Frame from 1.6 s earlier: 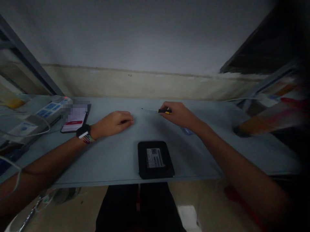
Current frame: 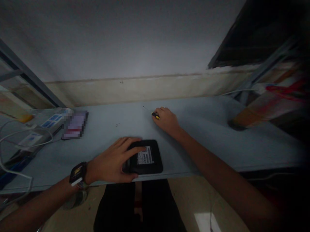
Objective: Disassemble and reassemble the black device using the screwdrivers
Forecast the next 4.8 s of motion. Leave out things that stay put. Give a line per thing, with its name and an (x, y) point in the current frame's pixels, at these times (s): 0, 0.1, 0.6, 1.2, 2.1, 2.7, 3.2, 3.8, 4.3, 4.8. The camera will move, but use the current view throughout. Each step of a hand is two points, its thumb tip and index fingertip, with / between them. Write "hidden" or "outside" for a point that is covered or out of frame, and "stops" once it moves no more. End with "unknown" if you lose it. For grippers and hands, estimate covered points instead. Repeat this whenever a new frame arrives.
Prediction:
black device body with green circuit board: (145, 159) (145, 154) (145, 128) (148, 126) (144, 129) stops
black device cover with label: (145, 155) (145, 150) (145, 125) (148, 124) (144, 126) stops
black and yellow screwdriver: (155, 115) (156, 113) (160, 110) (151, 114) stops
purple-handled screwdriver: (175, 125) (175, 125) (175, 125) (175, 125) (169, 110) (151, 123) (151, 123) (154, 120) (152, 128) (149, 128)
left hand: (136, 176)/(147, 150) (136, 167)/(148, 145) (140, 137)/(144, 121) (142, 137)/(146, 120) (141, 139)/(144, 121) stops
right hand: (154, 115)/(154, 115) (155, 114)/(155, 113) (160, 111)/(160, 110) (174, 110)/(176, 114) (167, 109)/(168, 111) (153, 119)/(151, 118) (150, 122)/(145, 114) (149, 118)/(147, 122) (148, 133)/(149, 133) (146, 130)/(149, 135)

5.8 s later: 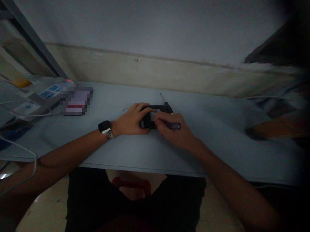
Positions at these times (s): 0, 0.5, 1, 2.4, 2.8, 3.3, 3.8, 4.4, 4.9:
purple-handled screwdriver: (170, 125) (172, 123) (170, 121) (159, 147) (160, 143) (162, 144) (166, 143) (169, 148) (169, 147)
left hand: (148, 130)/(155, 112) (147, 130)/(154, 111) (148, 130)/(154, 112) (150, 130)/(154, 110) (149, 127)/(154, 111) (148, 126)/(153, 112) (148, 126)/(152, 112) (147, 123)/(153, 112) (150, 131)/(157, 115)
right hand: (157, 122)/(160, 130) (159, 120)/(157, 128) (153, 118)/(157, 127) (151, 139)/(148, 139) (152, 136)/(156, 137) (155, 137)/(158, 142) (159, 136)/(162, 143) (160, 139)/(165, 146) (159, 139)/(164, 146)

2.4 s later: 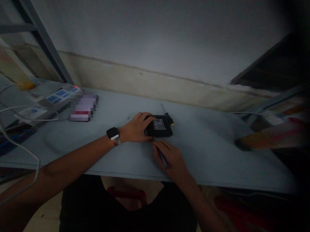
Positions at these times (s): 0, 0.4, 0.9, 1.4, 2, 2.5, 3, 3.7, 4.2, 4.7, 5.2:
purple-handled screwdriver: (162, 155) (163, 152) (165, 152) (169, 152) (172, 157) (171, 156) (172, 155) (175, 157) (174, 156) (171, 157) (163, 155)
left hand: (152, 139)/(157, 120) (151, 136)/(157, 121) (150, 135)/(156, 121) (150, 135)/(155, 122) (150, 132)/(156, 122) (153, 140)/(160, 124) (153, 140)/(161, 122) (153, 140)/(161, 123) (153, 139)/(161, 123) stops
right hand: (155, 147)/(151, 148) (156, 145)/(159, 146) (158, 145)/(161, 151) (162, 145)/(165, 152) (163, 148)/(168, 155) (162, 148)/(167, 155) (163, 147)/(168, 154) (166, 147)/(170, 156) (164, 147)/(169, 155) (161, 147)/(166, 154) (159, 146)/(160, 148)

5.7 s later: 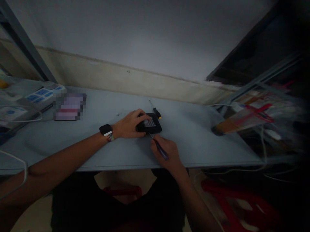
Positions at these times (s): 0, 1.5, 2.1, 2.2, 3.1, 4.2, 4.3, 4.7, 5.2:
purple-handled screwdriver: (159, 147) (154, 149) (155, 153) (161, 155) (163, 151) (160, 151) (159, 150) (166, 154) (170, 154)
left hand: (144, 133)/(151, 120) (143, 136)/(153, 123) (143, 136)/(149, 123) (143, 136)/(148, 124) (142, 135)/(147, 124) (142, 135)/(145, 126) (143, 136)/(145, 127) stops
right hand: (152, 142)/(154, 146) (148, 142)/(150, 144) (151, 146)/(151, 148) (154, 147)/(155, 150) (156, 144)/(157, 150) (153, 143)/(153, 147) (153, 142)/(154, 145) (158, 145)/(160, 153) (163, 145)/(165, 153)

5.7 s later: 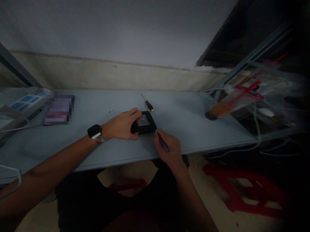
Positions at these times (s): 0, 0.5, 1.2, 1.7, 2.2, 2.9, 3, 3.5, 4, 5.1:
purple-handled screwdriver: (162, 142) (171, 143) (170, 144) (175, 139) (178, 128) (167, 113) (167, 116) (168, 116) (166, 117) (167, 113)
left hand: (136, 133)/(138, 123) (136, 133)/(138, 124) (138, 133)/(145, 121) (141, 133)/(145, 116) (140, 123)/(144, 113) (139, 135)/(145, 118) (138, 134)/(144, 118) (136, 134)/(142, 119) stops
right hand: (155, 135)/(157, 140) (161, 136)/(165, 145) (161, 139)/(164, 144) (164, 136)/(167, 142) (174, 120)/(168, 129) (162, 115)/(163, 116) (161, 117)/(163, 119) (161, 118)/(162, 118) (159, 121)/(159, 120) (160, 115)/(160, 115)

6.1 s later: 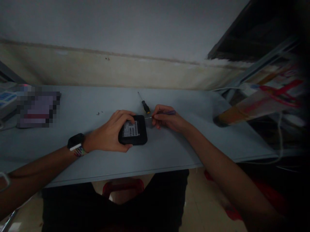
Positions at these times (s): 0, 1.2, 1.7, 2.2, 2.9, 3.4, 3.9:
black device cover with label: (132, 129) (121, 96) (127, 104) (130, 106) stops
purple-handled screwdriver: (162, 115) (167, 108) (169, 106) (164, 106) stops
left hand: (129, 144)/(134, 125) (121, 96)/(123, 94) (128, 104)/(125, 101) (130, 108)/(124, 104) (130, 108)/(122, 107) (124, 106)/(120, 101) (120, 123)/(118, 120)
right hand: (153, 117)/(155, 116) (162, 108)/(161, 108) (163, 104)/(163, 105) (161, 110)/(157, 105) stops

